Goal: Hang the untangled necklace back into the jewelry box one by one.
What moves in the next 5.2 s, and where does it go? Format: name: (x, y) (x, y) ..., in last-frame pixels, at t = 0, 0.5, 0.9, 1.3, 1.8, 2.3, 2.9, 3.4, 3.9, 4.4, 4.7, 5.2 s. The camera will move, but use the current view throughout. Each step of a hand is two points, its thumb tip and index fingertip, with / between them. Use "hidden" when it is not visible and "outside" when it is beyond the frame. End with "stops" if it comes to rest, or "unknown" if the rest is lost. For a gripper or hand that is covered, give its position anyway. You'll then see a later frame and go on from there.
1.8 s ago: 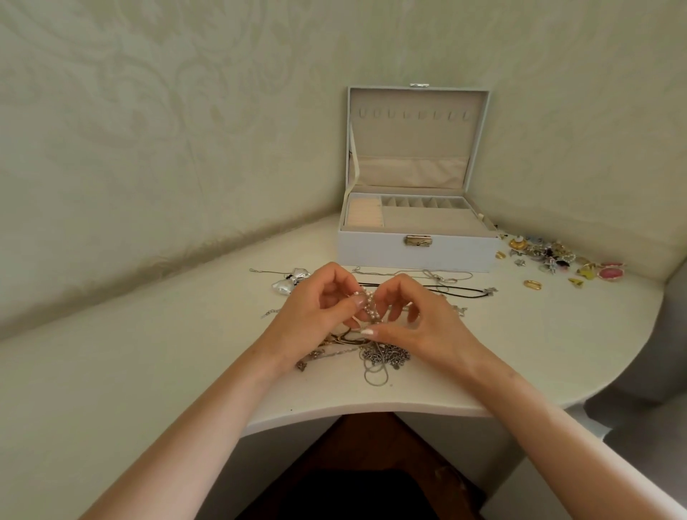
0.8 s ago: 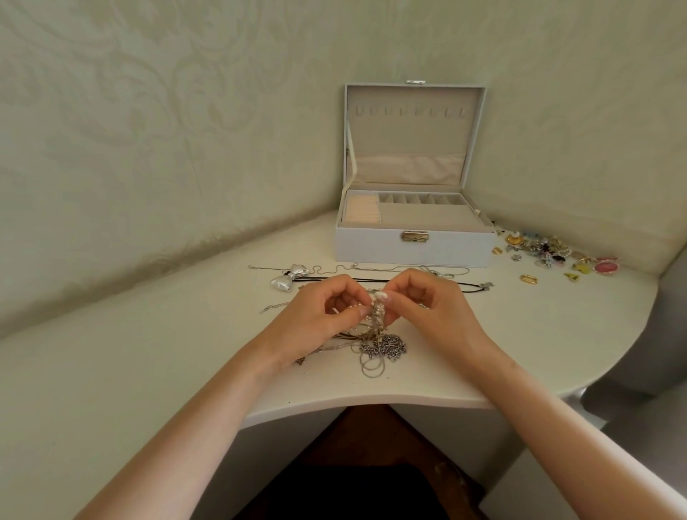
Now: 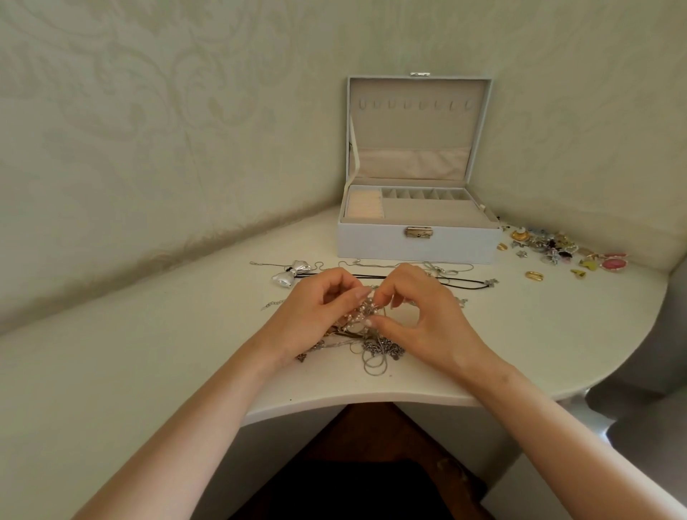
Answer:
left hand: (370, 291)/(367, 301) (369, 304)/(369, 297) (370, 314)/(367, 307) (374, 317)/(364, 310) (370, 301)/(362, 300) (368, 300)/(370, 296) (370, 292)/(360, 300) (378, 302)/(366, 299) (376, 317)/(368, 299) (375, 312)/(372, 291) (374, 318)/(363, 301) (374, 322)/(360, 303)
right hand: (365, 319)/(375, 308) (377, 307)/(377, 303) (377, 311)/(379, 295) (380, 310)/(375, 306) (382, 304)/(381, 304) (374, 303)/(378, 298) (384, 296)/(387, 306) (365, 309)/(372, 299) (385, 299)/(387, 297) (387, 298)/(394, 298) (389, 299)/(394, 293) (389, 293)/(389, 280)

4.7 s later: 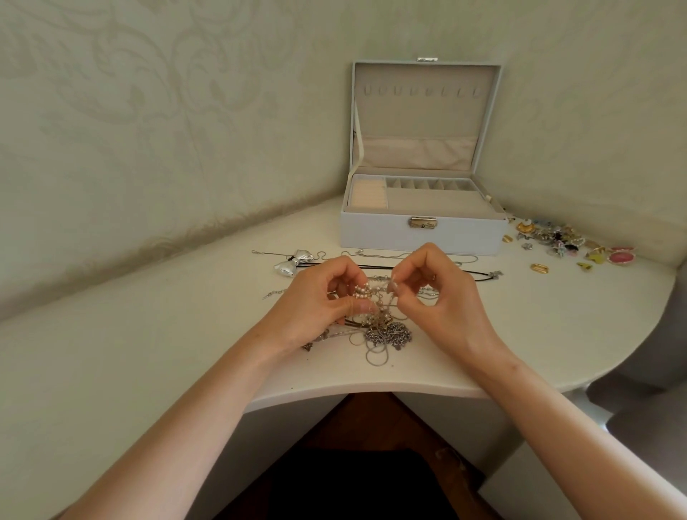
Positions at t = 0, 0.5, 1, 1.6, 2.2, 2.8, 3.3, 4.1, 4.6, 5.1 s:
left hand: (377, 308)/(366, 291) (377, 313)/(362, 292) (381, 313)/(373, 291) (385, 316)/(375, 294) (378, 308)/(364, 282) (381, 308)/(366, 282) (373, 294)/(364, 277) (375, 294)/(376, 281) (365, 286)/(371, 280) (368, 287)/(371, 282)
right hand: (392, 290)/(397, 283) (392, 283)/(393, 269) (398, 278)/(386, 260) (375, 286)/(378, 284) (380, 293)/(371, 289) (381, 293)/(382, 291) (380, 296)/(379, 290) (383, 293)/(384, 293) (390, 285)/(390, 286) (371, 300)/(379, 292)

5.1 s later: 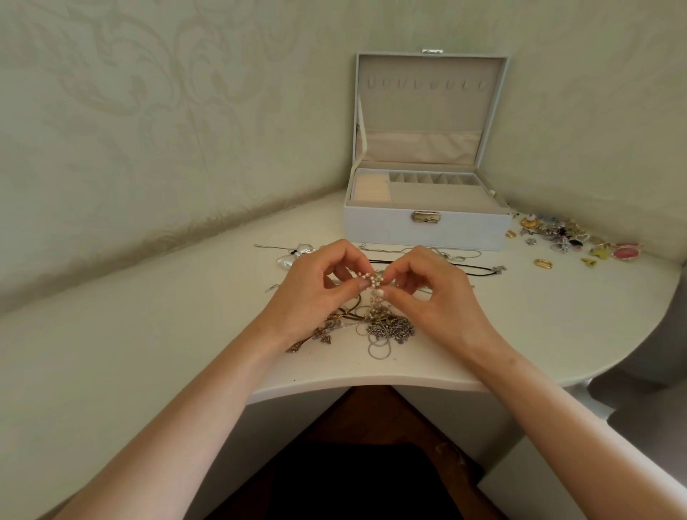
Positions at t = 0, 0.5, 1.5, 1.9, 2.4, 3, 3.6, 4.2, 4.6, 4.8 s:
left hand: (371, 281)/(374, 275) (369, 285)/(372, 268) (373, 291)/(372, 271) (380, 290)/(367, 278) (398, 282)/(383, 271) (373, 276)/(368, 269) (368, 276)/(366, 271) (385, 301)/(375, 268) stops
right hand: (374, 294)/(382, 286) (373, 296)/(380, 293) (366, 298)/(375, 286) (375, 291)/(385, 283) (384, 287)/(393, 280) (388, 279)/(384, 264) (383, 283)/(391, 277) (384, 285)/(390, 279) (373, 291)/(375, 286) (381, 282)/(389, 280)

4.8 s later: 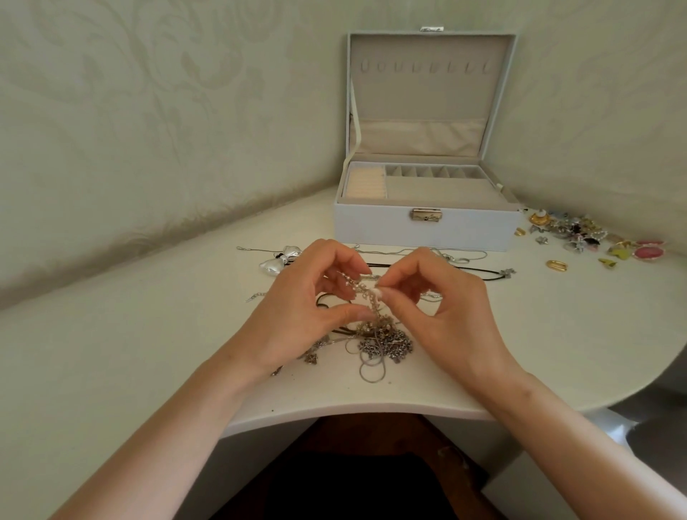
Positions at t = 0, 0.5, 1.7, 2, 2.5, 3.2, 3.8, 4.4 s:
left hand: (380, 316)/(370, 273) (359, 287)/(363, 286) (365, 289)/(358, 282) (363, 283)/(355, 277) (364, 291)/(361, 282) (363, 290)/(366, 283) (369, 296)/(368, 284) (369, 299)/(365, 289)
right hand: (374, 293)/(382, 291) (385, 288)/(395, 290) (384, 298)/(365, 287) (365, 313)/(371, 283) (352, 310)/(369, 293) (372, 299)/(377, 302) (384, 284)/(389, 290) (388, 280)/(391, 283)

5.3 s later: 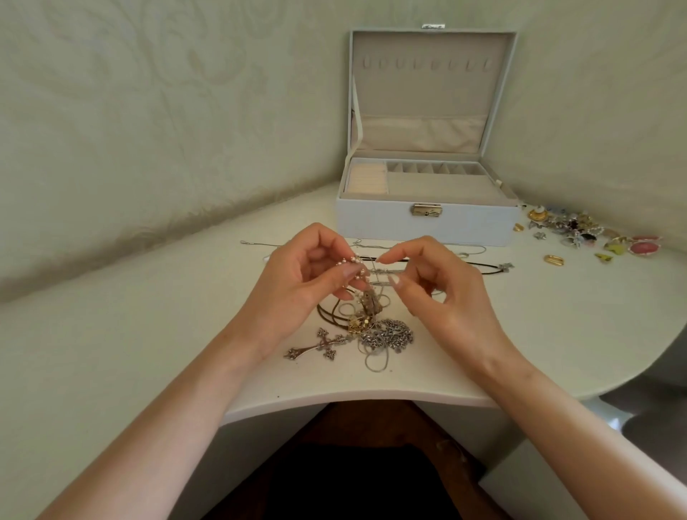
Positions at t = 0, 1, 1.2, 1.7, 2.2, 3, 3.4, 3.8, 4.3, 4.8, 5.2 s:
left hand: (360, 269)/(354, 263) (375, 293)/(380, 272) (378, 298)/(376, 281) (374, 302)/(372, 300) (368, 278)/(364, 295) (367, 286)/(363, 284) (369, 282)/(373, 261) (380, 289)/(371, 283) (365, 283)/(361, 274) (373, 284)/(368, 279) (372, 287)/(363, 278)
right hand: (387, 278)/(383, 264) (378, 286)/(383, 292) (382, 284)/(384, 290) (377, 282)/(382, 286) (385, 287)/(373, 279) (377, 283)/(381, 285) (381, 280)/(384, 287) (377, 276)/(378, 284) (377, 293)/(375, 291) (368, 293)/(372, 283) (380, 284)/(385, 283)

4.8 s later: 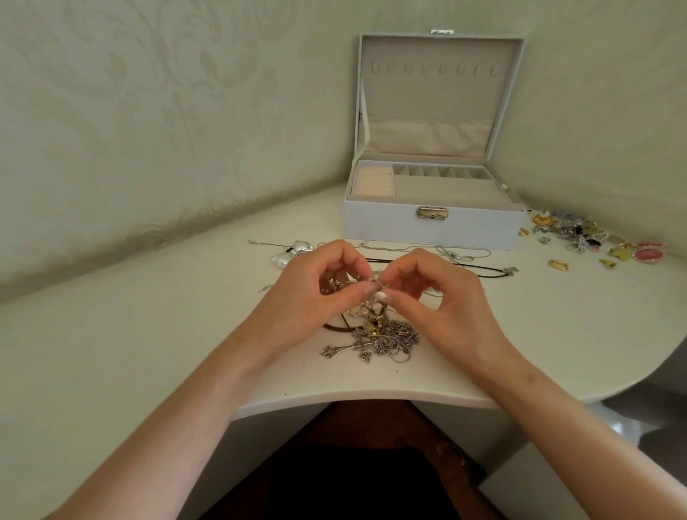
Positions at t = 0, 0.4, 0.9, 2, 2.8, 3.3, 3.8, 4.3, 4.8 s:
left hand: (381, 285)/(375, 280) (380, 288)/(370, 279) (359, 286)/(366, 277) (361, 273)/(359, 262) (342, 270)/(365, 266) (343, 245)/(355, 243) (349, 247)/(351, 249) (383, 264)/(380, 280) (403, 367)/(387, 299)
right hand: (375, 294)/(379, 284) (387, 285)/(392, 284) (393, 275)/(399, 278) (391, 292)/(397, 285) (398, 288)/(391, 272) (388, 292)/(390, 276) (398, 296)/(395, 281) (396, 336)/(406, 330) (445, 287)/(466, 290)

